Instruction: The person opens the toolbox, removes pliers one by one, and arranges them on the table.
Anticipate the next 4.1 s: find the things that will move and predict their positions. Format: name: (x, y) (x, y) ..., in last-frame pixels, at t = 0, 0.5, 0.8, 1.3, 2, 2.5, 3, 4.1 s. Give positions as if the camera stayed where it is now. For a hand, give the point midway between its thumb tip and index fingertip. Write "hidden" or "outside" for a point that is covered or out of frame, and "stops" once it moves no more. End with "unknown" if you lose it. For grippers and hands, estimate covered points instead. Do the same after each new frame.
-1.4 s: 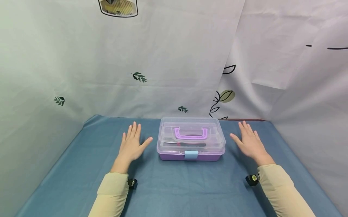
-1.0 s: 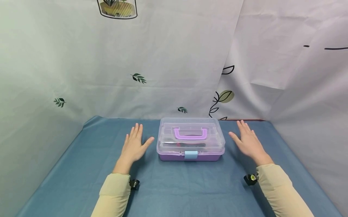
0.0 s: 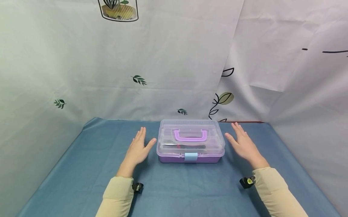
right hand: (229, 129) (226, 130) (225, 129) (222, 130) (215, 134) (211, 138) (209, 140) (197, 150)

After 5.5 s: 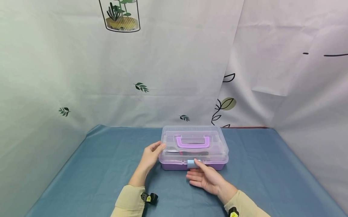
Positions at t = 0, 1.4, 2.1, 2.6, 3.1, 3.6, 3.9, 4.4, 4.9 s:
right hand: (191, 167) (192, 173) (196, 168) (196, 166) (195, 173) (196, 175) (195, 175) (193, 176) (207, 158)

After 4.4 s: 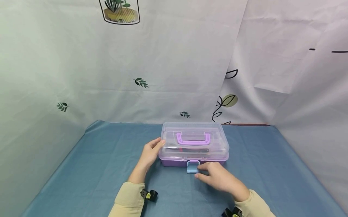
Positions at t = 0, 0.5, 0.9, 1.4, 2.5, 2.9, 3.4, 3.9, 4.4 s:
left hand: (159, 140) (159, 140) (163, 143) (164, 147) (164, 148) (164, 147) (161, 143) (159, 140) (160, 138)
right hand: (193, 174) (208, 156) (218, 143) (219, 146) (216, 150) (217, 149) (220, 143) (222, 140) (224, 139)

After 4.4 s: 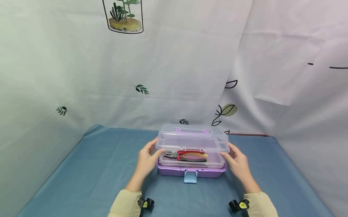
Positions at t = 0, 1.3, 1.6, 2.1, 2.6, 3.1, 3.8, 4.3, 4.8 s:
left hand: (159, 145) (160, 136) (160, 135) (160, 133) (160, 131) (160, 127) (160, 125) (158, 128) unknown
right hand: (223, 148) (223, 138) (223, 137) (223, 135) (222, 133) (222, 129) (221, 126) (220, 122) (226, 120)

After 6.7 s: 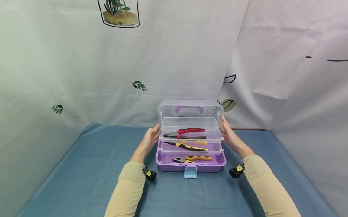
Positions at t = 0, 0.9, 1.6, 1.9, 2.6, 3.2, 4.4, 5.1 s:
right hand: (223, 119) (223, 122) (221, 120) (222, 119) (220, 121) (220, 123) (218, 125) unknown

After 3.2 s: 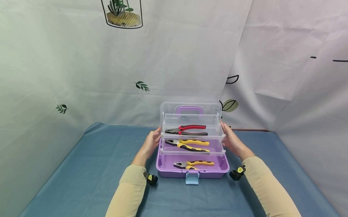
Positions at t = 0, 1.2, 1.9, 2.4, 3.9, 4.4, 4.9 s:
left hand: (156, 132) (156, 134) (156, 134) (155, 135) (156, 141) (154, 147) (156, 155)

